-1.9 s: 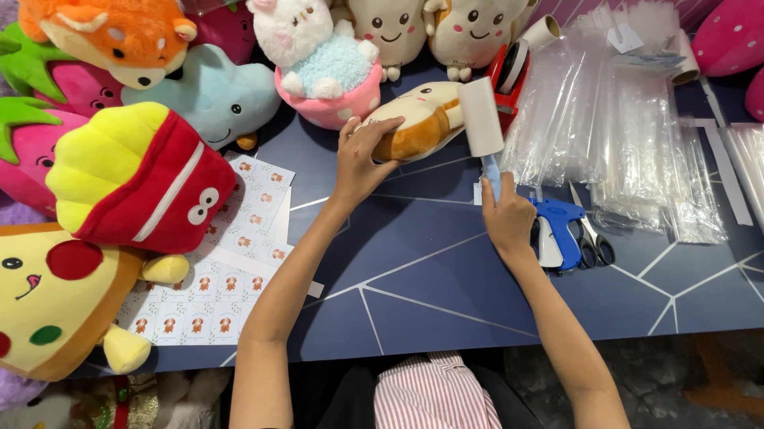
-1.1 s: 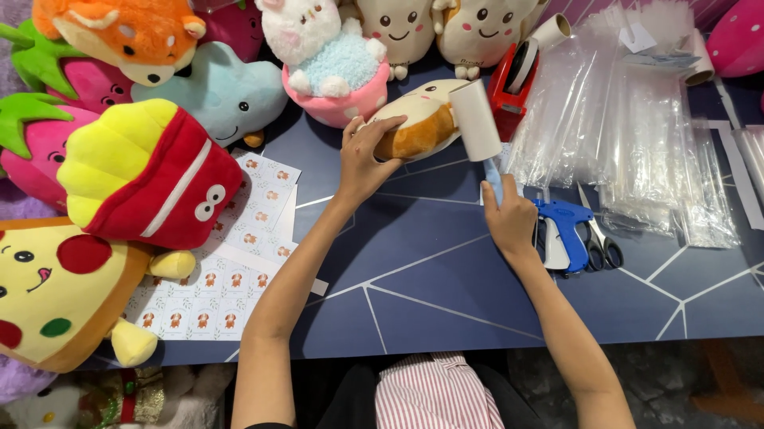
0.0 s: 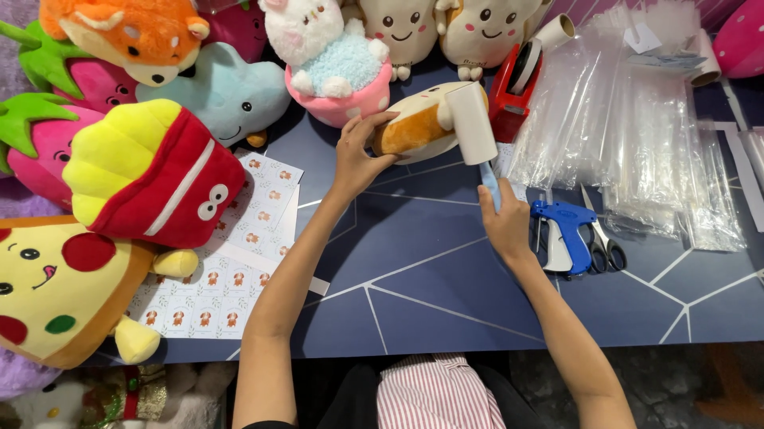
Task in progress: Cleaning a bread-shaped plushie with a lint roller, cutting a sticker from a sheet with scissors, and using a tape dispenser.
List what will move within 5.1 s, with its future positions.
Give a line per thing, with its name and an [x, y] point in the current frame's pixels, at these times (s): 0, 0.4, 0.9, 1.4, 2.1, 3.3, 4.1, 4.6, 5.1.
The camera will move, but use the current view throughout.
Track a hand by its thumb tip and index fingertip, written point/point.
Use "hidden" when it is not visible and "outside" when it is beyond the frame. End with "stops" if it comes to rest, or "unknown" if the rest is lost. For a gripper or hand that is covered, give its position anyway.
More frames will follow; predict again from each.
lint roller with blue handle: [475, 135] [477, 135] [477, 135] [446, 153] [448, 151] [499, 126] stops
left hand: [406, 155]/[395, 115] [405, 156]/[394, 113] [406, 153]/[392, 109] [407, 154]/[392, 110] [413, 155]/[397, 108] [406, 155]/[394, 111] [401, 153]/[388, 118] [416, 148]/[408, 69] [455, 134]/[442, 101]
right hand: [482, 183]/[489, 198] [484, 184]/[489, 200] [482, 185]/[488, 199] [463, 199]/[475, 207] [462, 200]/[475, 207] [497, 178]/[497, 192] [503, 175]/[500, 191] [503, 177]/[494, 194] [502, 178]/[494, 197]

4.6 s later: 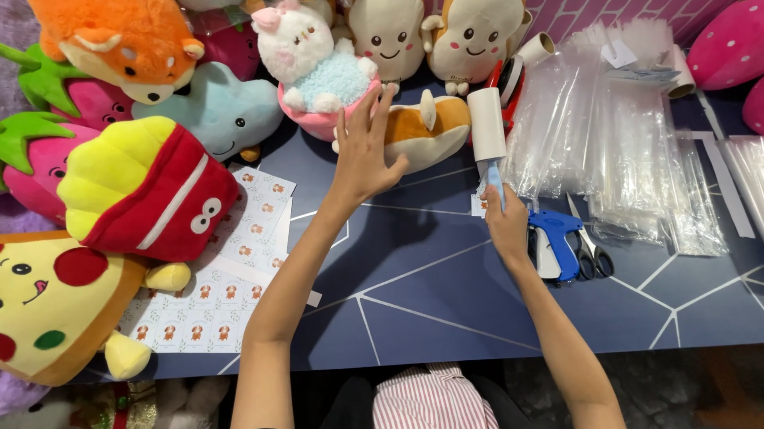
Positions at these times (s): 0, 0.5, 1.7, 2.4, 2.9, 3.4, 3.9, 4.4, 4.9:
bread-shaped plushie: [414, 132] [413, 135] [421, 137] [421, 136] [413, 138] [416, 139] [423, 138] stops
lint roller with blue handle: [488, 136] [486, 137] [490, 137] [457, 160] [448, 157] [465, 136] [486, 133] stops
left hand: [404, 160]/[394, 86] [443, 147]/[429, 115] [415, 167]/[396, 127] [418, 165]/[400, 123] [417, 167]/[394, 126] [414, 166]/[390, 126] [417, 168]/[393, 126] [417, 165]/[393, 130] [414, 175]/[391, 134]
right hand: [490, 188]/[483, 205] [489, 189]/[482, 207] [489, 190]/[483, 205] [464, 205]/[476, 222] [466, 205]/[477, 220] [481, 191]/[490, 207] [491, 186]/[485, 211] stops

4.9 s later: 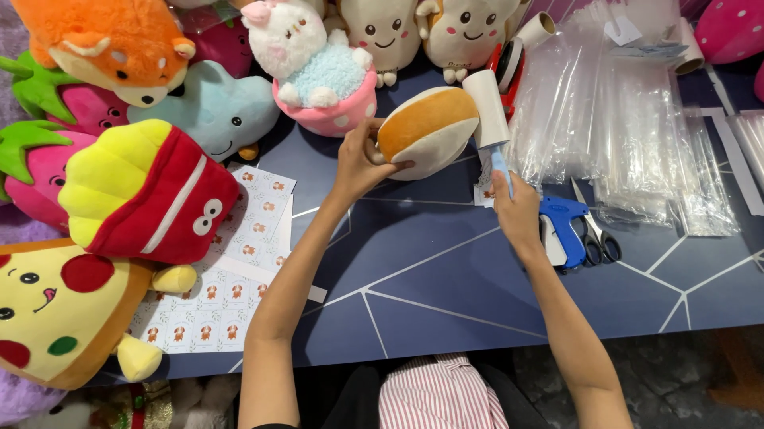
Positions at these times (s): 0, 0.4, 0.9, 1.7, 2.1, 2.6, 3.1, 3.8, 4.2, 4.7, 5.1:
bread-shaped plushie: [426, 131] [415, 133] [400, 145] [408, 137] [407, 137] [409, 136] [412, 136] [407, 137] [406, 137] stops
lint roller with blue handle: [488, 120] [481, 123] [454, 135] [457, 133] [456, 133] [478, 122] [482, 122] [456, 136] [454, 145] [449, 147] [459, 137]
left hand: [415, 166]/[390, 126] [395, 172]/[386, 102] [411, 175]/[384, 117] [418, 160]/[389, 120] [412, 161]/[385, 121] [410, 162]/[384, 121] [407, 163]/[383, 123] [402, 162]/[378, 122] stops
right hand: [497, 169]/[493, 198] [487, 174]/[488, 200] [466, 189]/[474, 207] [471, 187]/[472, 203] [469, 184]/[473, 202] [488, 178]/[486, 197] [493, 176]/[497, 200] [476, 186]/[487, 210] [478, 190]/[496, 214] [469, 196]/[482, 218] [476, 187]/[489, 213]

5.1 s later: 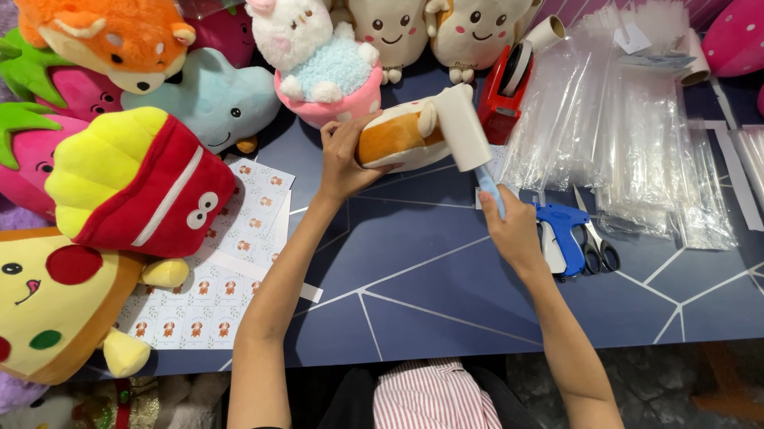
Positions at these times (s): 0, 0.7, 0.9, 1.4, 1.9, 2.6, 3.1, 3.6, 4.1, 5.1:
bread-shaped plushie: [408, 133] [409, 133] [407, 133] [407, 133] [416, 131] [422, 132] [424, 137] [418, 144] [419, 149] [406, 157]
lint roller with blue handle: [467, 139] [480, 130] [475, 132] [469, 138] [492, 124] [484, 128] [483, 129] [475, 130] [496, 120] [467, 131]
left hand: [403, 162]/[382, 119] [401, 160]/[380, 117] [403, 160]/[380, 116] [401, 161]/[378, 115] [396, 153]/[370, 119] [446, 160]/[424, 86] [432, 154]/[423, 114] [422, 164]/[410, 137] [421, 178]/[423, 153] [351, 187]/[367, 174]
right hand: [481, 191]/[493, 218] [488, 183]/[489, 207] [483, 188]/[488, 210] [481, 190]/[486, 211] [499, 178]/[488, 203] [492, 184]/[482, 205] [486, 189]/[474, 210] [488, 186]/[484, 211] [508, 181]/[496, 197] [467, 181]/[479, 168]

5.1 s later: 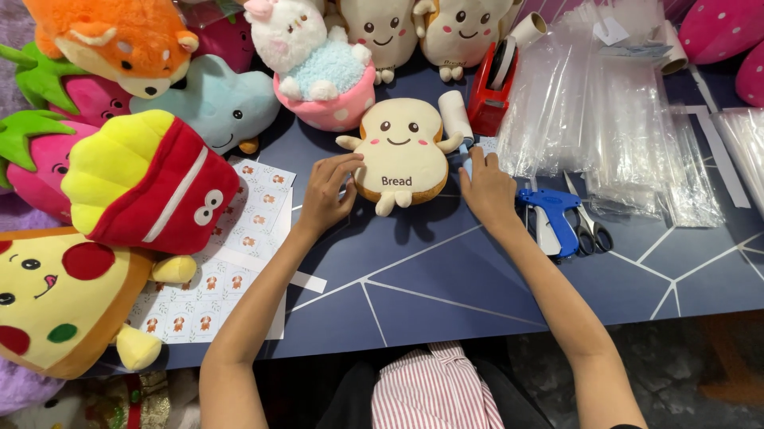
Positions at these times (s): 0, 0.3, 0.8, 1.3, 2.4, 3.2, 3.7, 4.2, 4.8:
bread-shaped plushie: [401, 150] [404, 148] [403, 150] [406, 148] [401, 134] [395, 136] stops
partly cut sticker sheet: [257, 214] [257, 214] [257, 214] [257, 214] [257, 214] [257, 214] [257, 214] [267, 214] [306, 219]
left hand: [350, 180]/[364, 166] [355, 170]/[351, 152] [359, 176]/[360, 161] [368, 178]/[365, 164] [367, 177]/[363, 167] [321, 189]/[320, 181] [243, 229]/[237, 224] [247, 226]/[234, 216] [272, 230]/[250, 208]
right hand: [461, 171]/[472, 158] [456, 162]/[455, 157] [451, 167]/[449, 153] [447, 170]/[455, 150] [446, 167]/[453, 141] [441, 175]/[435, 150] [287, 221]/[277, 198] [279, 230]/[273, 205] [335, 246]/[330, 223]

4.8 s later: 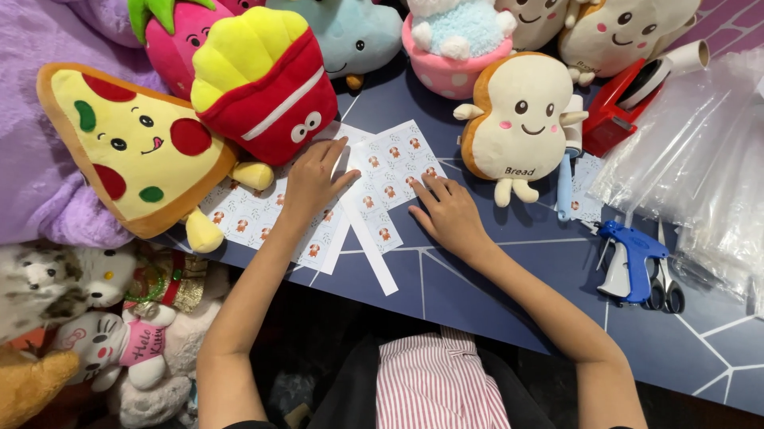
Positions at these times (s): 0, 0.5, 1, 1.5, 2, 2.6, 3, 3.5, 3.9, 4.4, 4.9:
partly cut sticker sheet: [388, 170] [391, 172] [397, 159] [537, 110] [587, 79] [569, 87] [569, 105] [591, 59] [595, 30] [633, 23] [644, 27]
black-handled scissors: [664, 276] [664, 276] [664, 276] [664, 276] [664, 276] [670, 281] [678, 287] [640, 236] [536, 198] [535, 193] [542, 182]
left hand: [356, 170]/[344, 141] [362, 175]/[347, 144] [366, 162]/[362, 141] [470, 154]/[465, 130] [530, 133]/[525, 119] [525, 143]/[521, 109] [517, 147]/[536, 137] [548, 132]/[558, 101] [551, 125]/[567, 82] [553, 127]/[583, 75] [559, 137]/[593, 73]
right hand: [409, 206]/[413, 183] [417, 206]/[420, 184] [452, 184]/[479, 145] [587, 144]/[590, 136] [640, 194]/[623, 185] [668, 302]/[684, 302] [687, 310]/[689, 318] [627, 261]/[625, 249] [523, 221]/[521, 217] [521, 217]/[519, 209] [527, 204]/[522, 197]

